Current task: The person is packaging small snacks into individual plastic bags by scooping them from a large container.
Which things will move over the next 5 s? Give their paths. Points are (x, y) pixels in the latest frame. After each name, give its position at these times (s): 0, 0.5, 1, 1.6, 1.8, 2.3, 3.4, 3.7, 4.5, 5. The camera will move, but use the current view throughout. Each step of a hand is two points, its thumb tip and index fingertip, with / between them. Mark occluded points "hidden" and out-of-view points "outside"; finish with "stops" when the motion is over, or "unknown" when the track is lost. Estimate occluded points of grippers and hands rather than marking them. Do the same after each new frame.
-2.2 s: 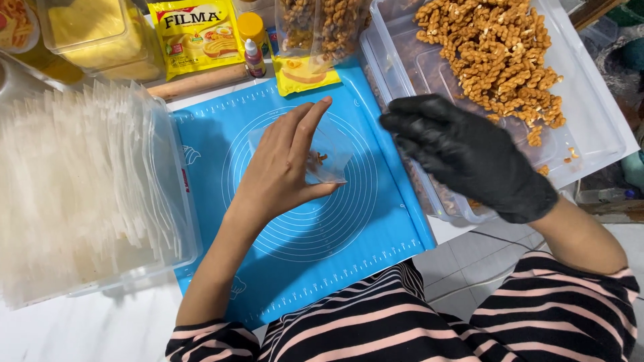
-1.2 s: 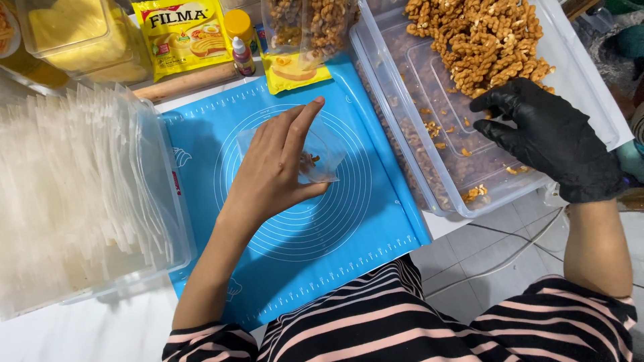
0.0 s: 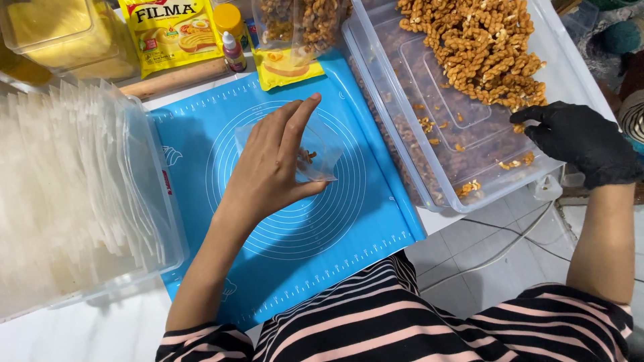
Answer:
clear plastic snack bag: (305, 154) (306, 153) (298, 157) (295, 139) (287, 139) (298, 131) (298, 133) (300, 140) (304, 140) (304, 126)
twisted snack piece: (519, 128) (498, 118) hidden hidden hidden hidden hidden hidden hidden hidden
left hand: (329, 180)/(315, 102) (332, 180)/(315, 102) (327, 180)/(310, 101) (339, 162)/(293, 93) (312, 155)/(252, 67) (307, 156)/(283, 119) (306, 150)/(303, 119) (306, 170)/(303, 115) (297, 159)/(302, 132) (297, 145)/(284, 86)
right hand: (527, 129)/(515, 118) (500, 125)/(485, 109) (345, 155)/(316, 137) (321, 164)/(310, 148) (331, 131)/(303, 123) (344, 137)/(321, 117) (325, 129)/(315, 113) (329, 120)/(317, 117) (338, 124)/(328, 114) (343, 112)/(331, 102)

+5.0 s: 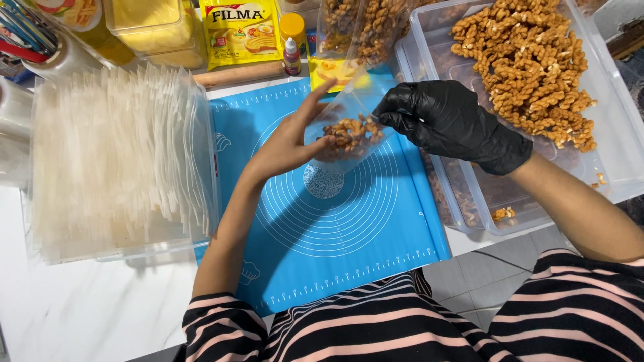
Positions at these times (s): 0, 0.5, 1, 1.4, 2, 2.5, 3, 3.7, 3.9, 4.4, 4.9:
clear plastic snack bag: (350, 129) (334, 131) (346, 126) (349, 129) (338, 127) (331, 132) (338, 127) stops
twisted snack piece: hidden hidden hidden hidden hidden hidden hidden hidden hidden (433, 91) (346, 128)
left hand: (340, 146)/(338, 90) (374, 151)/(347, 84) (361, 151)/(344, 84) (365, 157)/(352, 90) (363, 150)/(338, 84) (364, 148)/(335, 76) (363, 149)/(337, 83) (364, 147)/(339, 83) (364, 147)/(339, 83) (364, 152)/(340, 84) (368, 152)/(344, 80)
right hand: (390, 121)/(380, 110) (370, 137)/(357, 117) (493, 41)/(485, 26) (467, 52)/(458, 36) (419, 121)/(399, 98) (354, 143)/(343, 120) (517, 84)/(503, 67) (534, 101)/(528, 80) (535, 98)/(530, 79) (453, 99)/(442, 79) (356, 116)/(352, 93)

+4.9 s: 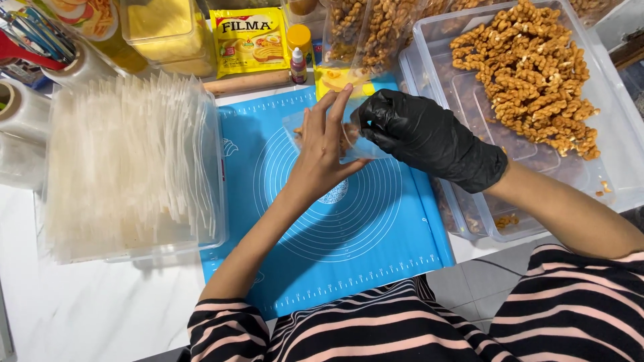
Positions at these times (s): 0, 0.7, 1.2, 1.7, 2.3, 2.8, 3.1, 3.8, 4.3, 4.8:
twisted snack piece: hidden hidden hidden hidden hidden (482, 101) (359, 138) hidden hidden hidden
left hand: (372, 157)/(349, 86) (373, 159)/(354, 89) (372, 160)/(358, 92) (372, 160)/(352, 93) stops
right hand: (361, 121)/(358, 99) (383, 168)/(363, 147) (420, 143)/(379, 127) (545, 123)/(534, 104) (520, 119)/(518, 100) (484, 107)/(487, 94) (374, 130)/(378, 121) (389, 161)/(377, 148) (511, 99)/(492, 81) (539, 137)/(554, 112)

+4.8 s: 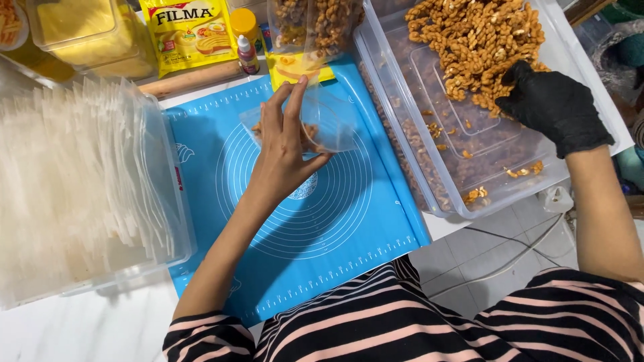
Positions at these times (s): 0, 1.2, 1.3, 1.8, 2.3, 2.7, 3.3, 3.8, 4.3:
twisted snack piece: hidden (421, 72) (383, 98) (312, 131) (317, 130) hidden hidden hidden hidden
twisted snack piece: hidden hidden hidden hidden hidden hidden hidden (503, 96) (325, 128)
right hand: (501, 104)/(513, 78) (429, 89)/(429, 72) (393, 111)/(383, 91) (330, 127)/(323, 120) (341, 144)/(329, 115) (341, 139)/(346, 114) (492, 114)/(495, 107) (499, 109)/(498, 87) (348, 120)/(334, 104)

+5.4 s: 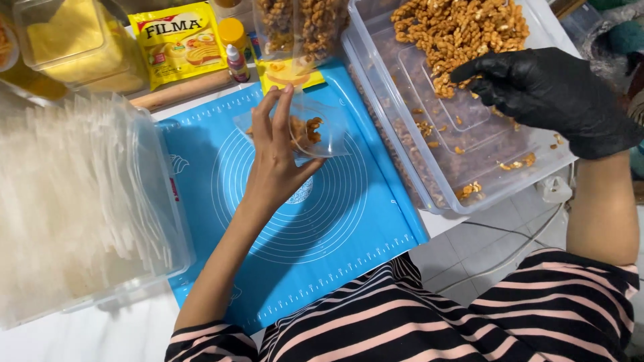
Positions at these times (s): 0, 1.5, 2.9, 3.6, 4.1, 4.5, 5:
twisted snack piece: hidden (480, 126) (472, 119) (377, 109) (310, 129) hidden hidden
right hand: (478, 91)/(456, 73) (493, 115)/(475, 100) (472, 130)/(472, 102) (388, 120)/(373, 85) (342, 126)/(337, 114) (454, 92)/(441, 70) (526, 114)/(530, 101)

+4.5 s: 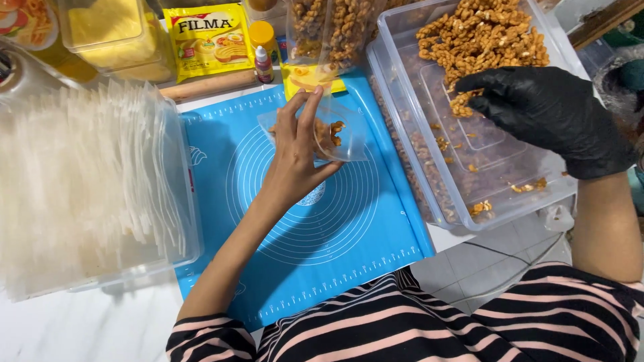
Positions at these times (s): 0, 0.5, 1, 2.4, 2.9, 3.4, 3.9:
clear plastic snack bag: (323, 132) (330, 133) (328, 135) (298, 132) (292, 134) (302, 136) (305, 140)
left hand: (348, 159)/(320, 95) (352, 161)/(329, 97) (352, 161)/(325, 97) (335, 141)/(278, 76) (328, 148)/(273, 76) (319, 151)/(300, 94) (321, 160)/(296, 82)
right hand: (475, 108)/(463, 86) (540, 137)/(544, 126) (546, 119)/(553, 101) (320, 156)/(310, 126) (322, 154)/(300, 136) (339, 119)/(314, 111) (335, 114)/(318, 105)

